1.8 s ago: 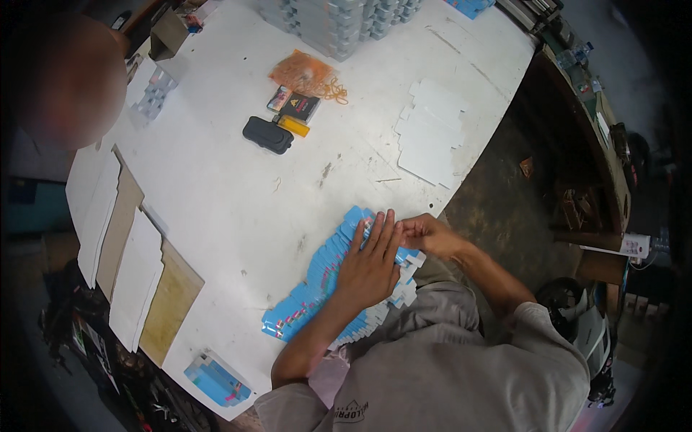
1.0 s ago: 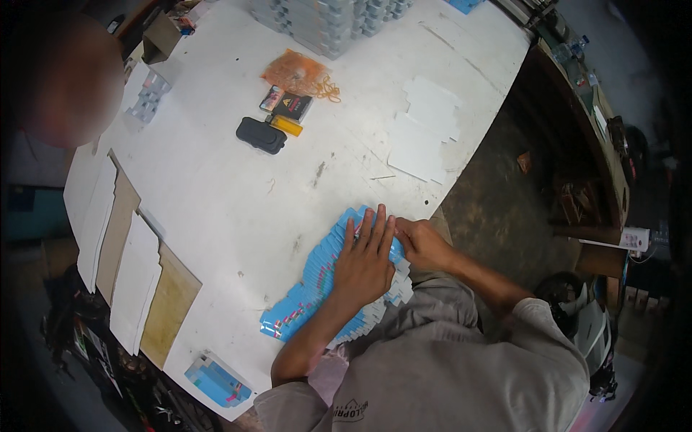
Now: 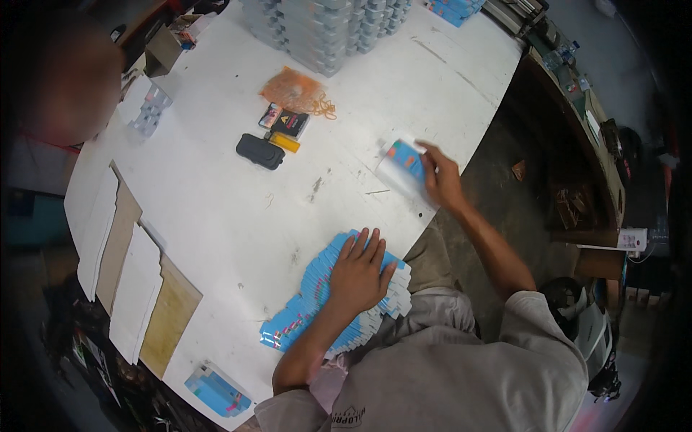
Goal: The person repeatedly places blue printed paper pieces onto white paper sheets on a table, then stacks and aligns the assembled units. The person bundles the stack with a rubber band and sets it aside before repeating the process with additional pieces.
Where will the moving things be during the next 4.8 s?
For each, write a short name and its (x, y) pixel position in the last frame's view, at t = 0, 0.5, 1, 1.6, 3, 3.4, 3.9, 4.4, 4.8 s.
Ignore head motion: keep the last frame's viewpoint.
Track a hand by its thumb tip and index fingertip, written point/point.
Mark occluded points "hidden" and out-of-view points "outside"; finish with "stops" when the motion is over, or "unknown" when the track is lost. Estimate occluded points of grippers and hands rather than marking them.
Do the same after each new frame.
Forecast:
stack of blue printed folded cartons: (330, 297) (330, 295) (329, 295) (328, 297) (317, 314) (314, 313) (322, 310) stops
white-backed blue carton sheet: (404, 168) (388, 208) (390, 218) hidden hidden hidden hidden hidden hidden
white-backed blue carton sheet: (426, 125) (426, 125) (426, 125) (410, 171) hidden hidden hidden hidden hidden
left hand: (391, 266)/(381, 236) (386, 277)/(381, 235) (385, 273)/(381, 229) (396, 267)/(383, 237) (341, 248)/(326, 224) (355, 241)/(338, 222) (363, 286)/(313, 264) (301, 310)/(256, 313) (284, 339)/(274, 344)
right hand: (420, 163)/(415, 145) (396, 234)/(395, 224) (397, 243)/(395, 239) (403, 205)/(408, 185) (359, 295)/(339, 245) (353, 291)/(334, 243) (340, 285)/(322, 244) (330, 286)/(315, 246) (329, 289)/(315, 248)

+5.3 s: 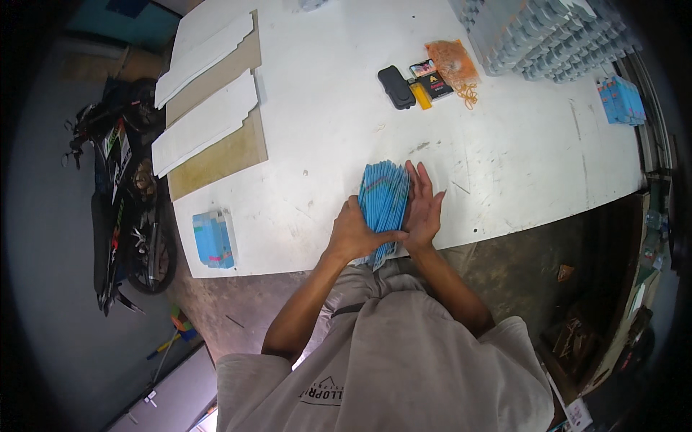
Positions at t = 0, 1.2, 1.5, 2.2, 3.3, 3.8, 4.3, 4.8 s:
stack of blue printed folded cartons: (383, 205) (378, 222) (374, 222) (372, 217) (371, 209) (373, 210) (378, 231) (377, 225)
left hand: (398, 233)/(358, 197) (381, 255)/(387, 197) (379, 233)/(377, 180) (347, 165)/(361, 179) (343, 183)/(328, 151) (351, 148)/(349, 145) (346, 239)/(341, 195) (364, 220)/(336, 180)
right hand: (441, 191)/(416, 164) (400, 244)/(412, 196) (371, 244)/(379, 199) (349, 230)/(362, 182) (417, 168)/(405, 141) (403, 143)/(410, 126) (421, 240)/(413, 192) (420, 222)/(415, 173)

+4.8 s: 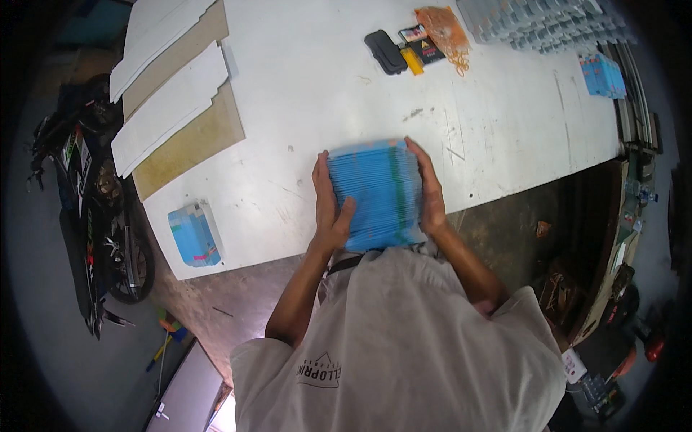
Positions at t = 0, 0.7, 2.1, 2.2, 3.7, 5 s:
stack of blue printed folded cartons: (375, 197) (373, 201) (375, 202) (376, 204) (375, 214) (363, 178)
left hand: (359, 192)/(324, 151) (360, 213)/(322, 164) (345, 157)/(339, 147) (345, 151)/(341, 145) (352, 248)/(345, 186) (364, 206)/(313, 158)
right hand: (426, 191)/(409, 139) (410, 216)/(408, 157) (394, 155)/(394, 145) (395, 154)/(393, 143) (414, 239)/(397, 182) (382, 205)/(400, 145)

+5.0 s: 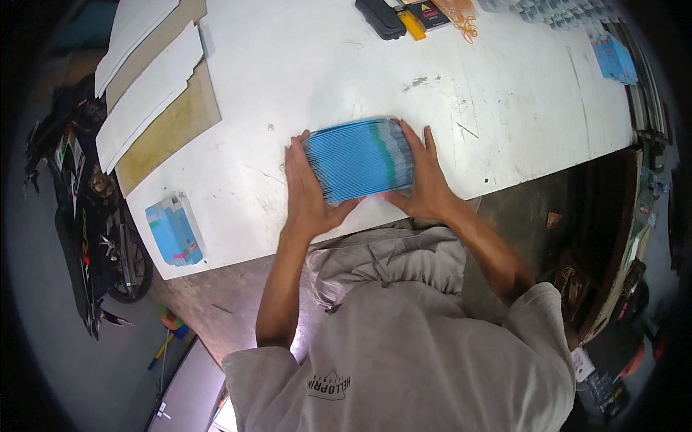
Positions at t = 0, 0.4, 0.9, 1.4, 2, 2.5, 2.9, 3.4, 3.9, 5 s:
stack of blue printed folded cartons: (358, 160) (360, 153) (360, 156) (356, 142) (358, 148) (355, 149) (354, 150) (353, 152) (365, 147) (401, 140)
left hand: (361, 194)/(296, 136) (357, 186)/(292, 133) (359, 187)/(314, 124) (354, 175)/(295, 126) (353, 185)/(294, 133) (359, 184)/(291, 131) (362, 186)/(288, 131) (357, 180)/(322, 131) (360, 164)/(345, 126) (411, 176)/(379, 126)
right hand: (382, 192)/(401, 120) (385, 181)/(396, 121) (382, 177)/(379, 110) (372, 170)/(384, 102) (380, 167)/(392, 102) (375, 178)/(391, 102) (378, 188)/(377, 105) (382, 164)/(355, 122) (386, 160)/(356, 114) (416, 163)/(404, 139)

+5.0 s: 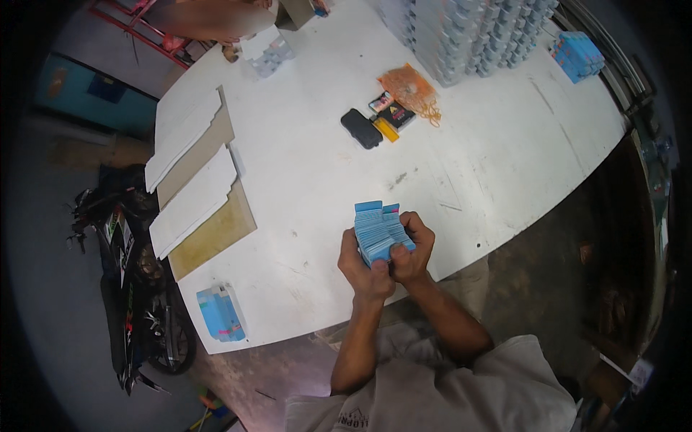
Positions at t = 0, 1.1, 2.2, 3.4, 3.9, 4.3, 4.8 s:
stack of blue printed folded cartons: (382, 233) (373, 246) (372, 254) (371, 263) stops
left hand: (381, 259)/(369, 225) (382, 269)/(360, 218) (383, 285)/(319, 249) (385, 293)/(315, 246) (384, 298)/(315, 245) (381, 288)/(318, 251) (381, 292)/(320, 251)
right hand: (389, 249)/(392, 231) (390, 270)/(372, 214) (393, 276)/(387, 213) (402, 282)/(381, 232) (409, 280)/(368, 238) (402, 285)/(388, 228) (396, 281)/(392, 220)

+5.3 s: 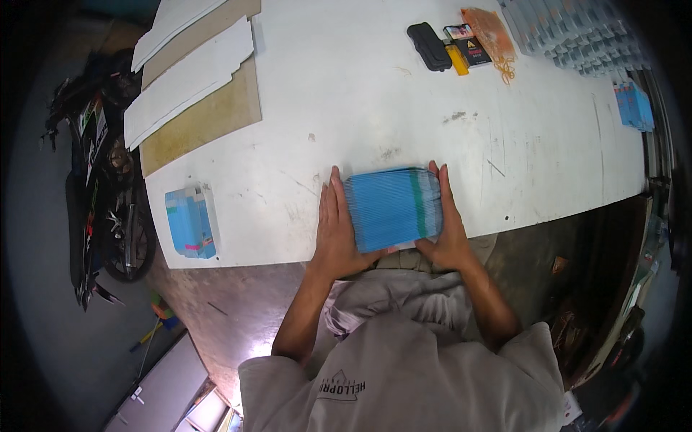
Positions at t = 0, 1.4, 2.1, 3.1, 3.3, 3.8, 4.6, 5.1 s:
stack of blue printed folded cartons: (393, 208) (396, 210) (391, 205) (390, 199) (398, 190) (398, 190) (393, 190) (390, 191)
left hand: (390, 250)/(333, 177) (384, 239)/(337, 182) (382, 231)/(336, 175) (378, 217)/(377, 172) (384, 210)/(381, 169) (383, 213)/(382, 169) (386, 213)/(383, 167) (382, 205)/(382, 172)
right hand: (415, 240)/(445, 169) (425, 235)/(439, 173) (421, 231)/(436, 171) (421, 209)/(403, 168) (421, 203)/(404, 157) (406, 223)/(398, 185) (413, 215)/(399, 189) (417, 217)/(401, 193)

